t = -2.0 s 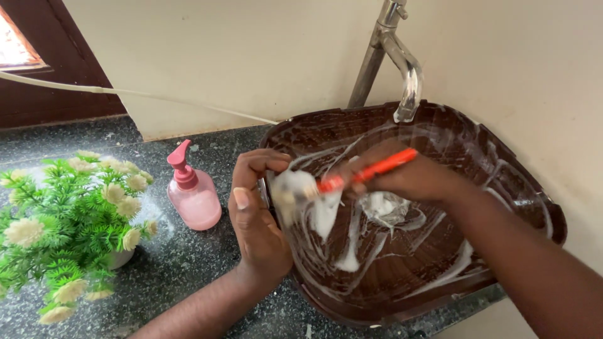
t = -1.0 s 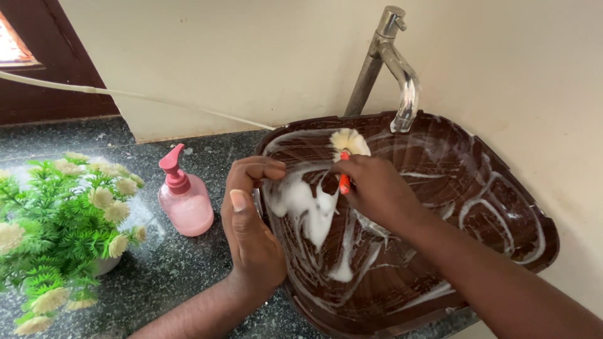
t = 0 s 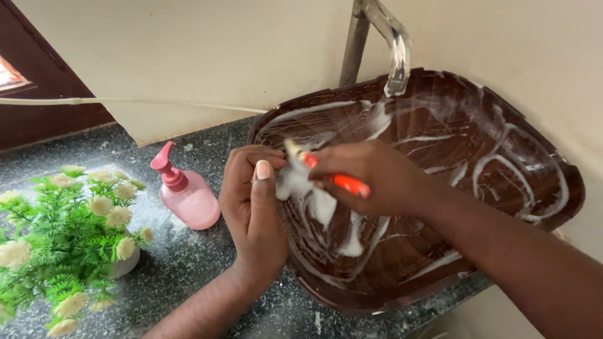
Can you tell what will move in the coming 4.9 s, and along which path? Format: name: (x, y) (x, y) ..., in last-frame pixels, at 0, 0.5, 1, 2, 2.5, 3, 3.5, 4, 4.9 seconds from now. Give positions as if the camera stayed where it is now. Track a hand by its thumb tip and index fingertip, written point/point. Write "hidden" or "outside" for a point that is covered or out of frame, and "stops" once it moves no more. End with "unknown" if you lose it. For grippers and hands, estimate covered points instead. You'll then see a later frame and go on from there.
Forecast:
red-handled paintbrush: (320, 169) (368, 136) (308, 165) (399, 108) (397, 119) (461, 124) (456, 114) (431, 140) (392, 168)
right hand: (324, 192)/(313, 180) (370, 162)/(365, 153) (308, 187)/(297, 161) (391, 130)/(390, 129) (387, 143)/(379, 134) (465, 122)/(455, 114) (466, 114)/(465, 106) (427, 144)/(426, 129) (391, 179)/(394, 176)

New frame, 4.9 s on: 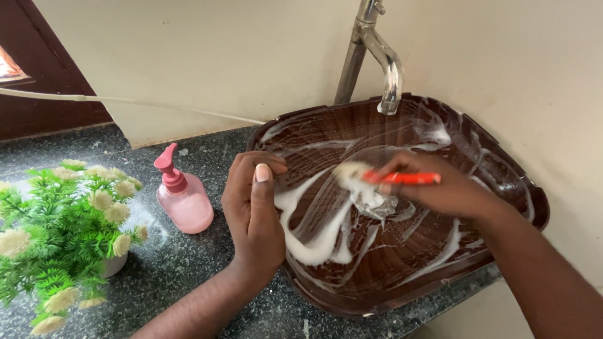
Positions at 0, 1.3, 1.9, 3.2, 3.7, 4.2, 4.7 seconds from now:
red-handled paintbrush: (383, 177) (469, 146) (324, 176) (454, 228) (479, 144) (444, 136) (510, 177)
left hand: (262, 168)/(279, 172) (260, 167)/(278, 172) (225, 177)/(267, 168) (227, 177)/(270, 169) (226, 173)/(267, 167) (228, 172)/(269, 168) (230, 168)/(267, 167)
right hand: (381, 187)/(384, 185) (462, 151)/(462, 152) (330, 175)/(322, 178) (473, 242)/(476, 259) (481, 159)/(470, 158) (454, 148)/(435, 145) (512, 192)/(506, 187)

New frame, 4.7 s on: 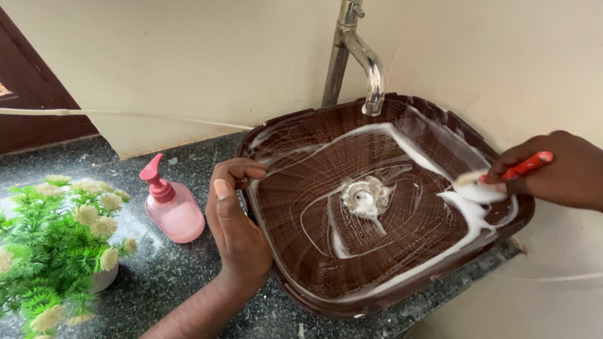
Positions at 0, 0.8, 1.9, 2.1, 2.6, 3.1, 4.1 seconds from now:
red-handled paintbrush: (501, 175) (487, 185) (330, 150) (350, 139) (316, 159) (297, 208) (299, 189)
left hand: (217, 181)/(256, 178) (222, 182)/(259, 178) (270, 174)/(269, 176) (271, 172)/(268, 176) (230, 177)/(257, 169) (211, 188)/(240, 167) (214, 188)/(242, 170)
right hand: (504, 190)/(498, 185) (478, 186)/(475, 186) (324, 160)/(320, 149) (354, 157)/(354, 147) (316, 182)/(302, 164) (310, 227)/(290, 216) (308, 214)/(297, 204)

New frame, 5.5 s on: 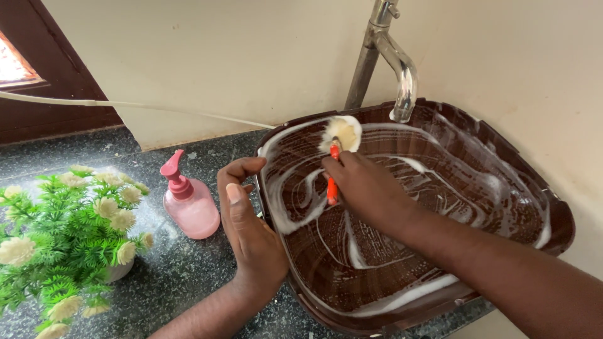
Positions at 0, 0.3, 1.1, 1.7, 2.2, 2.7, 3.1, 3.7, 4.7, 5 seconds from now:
red-handled paintbrush: (334, 158) (360, 145) (416, 132) (439, 146) (463, 163) (489, 167) (507, 171) (495, 193) (415, 243) (411, 254)
right hand: (343, 184)/(333, 165) (359, 170)/(353, 148) (405, 147)/(406, 141) (414, 153)/(414, 153) (428, 158)/(435, 153) (466, 155)/(489, 152) (490, 163)/(520, 167) (483, 185)/(510, 176) (415, 209)/(419, 228) (410, 231)/(414, 243)

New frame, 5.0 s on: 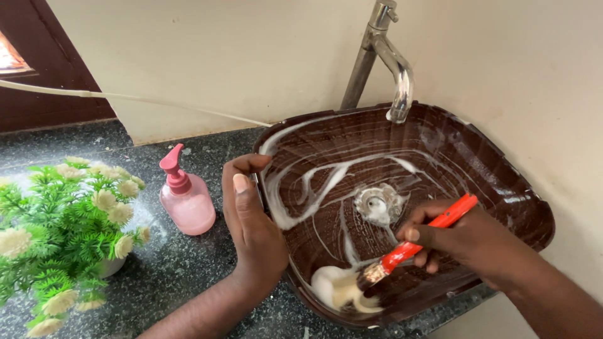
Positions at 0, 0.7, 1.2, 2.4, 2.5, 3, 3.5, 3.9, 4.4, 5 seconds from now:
red-handled paintbrush: (406, 250) (367, 230) (327, 197) (313, 153) (313, 151) (324, 144) (349, 138) (366, 135) (400, 129) (456, 111)
right hand: (405, 228)/(408, 240) (386, 188)/(356, 214) (331, 194)/(314, 190) (314, 146)/(307, 153) (317, 143)/(308, 149) (335, 128)/(321, 142) (365, 127)/(351, 136) (377, 127)/(369, 133) (411, 126)/(408, 122) (477, 89)/(458, 103)

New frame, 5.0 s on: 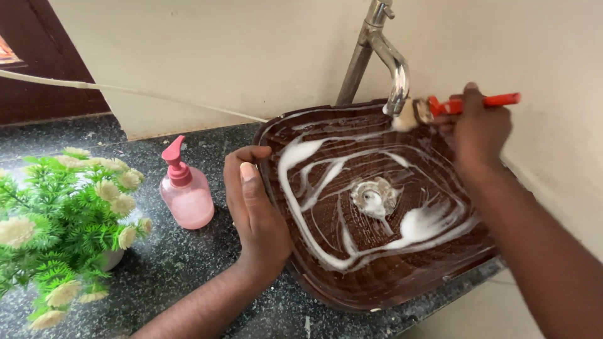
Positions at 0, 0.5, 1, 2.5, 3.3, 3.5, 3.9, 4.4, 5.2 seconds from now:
red-handled paintbrush: (452, 107) (458, 122) (383, 131) (395, 235) (504, 182) (513, 173) (514, 163) (486, 195) (531, 200)
right hand: (472, 86)/(454, 100) (477, 101)/(461, 118) (400, 119)/(386, 131) (402, 238)/(386, 247) (496, 191)/(489, 181) (506, 162)/(505, 165) (515, 147)/(514, 161) (482, 180)/(495, 204) (525, 178)/(536, 199)

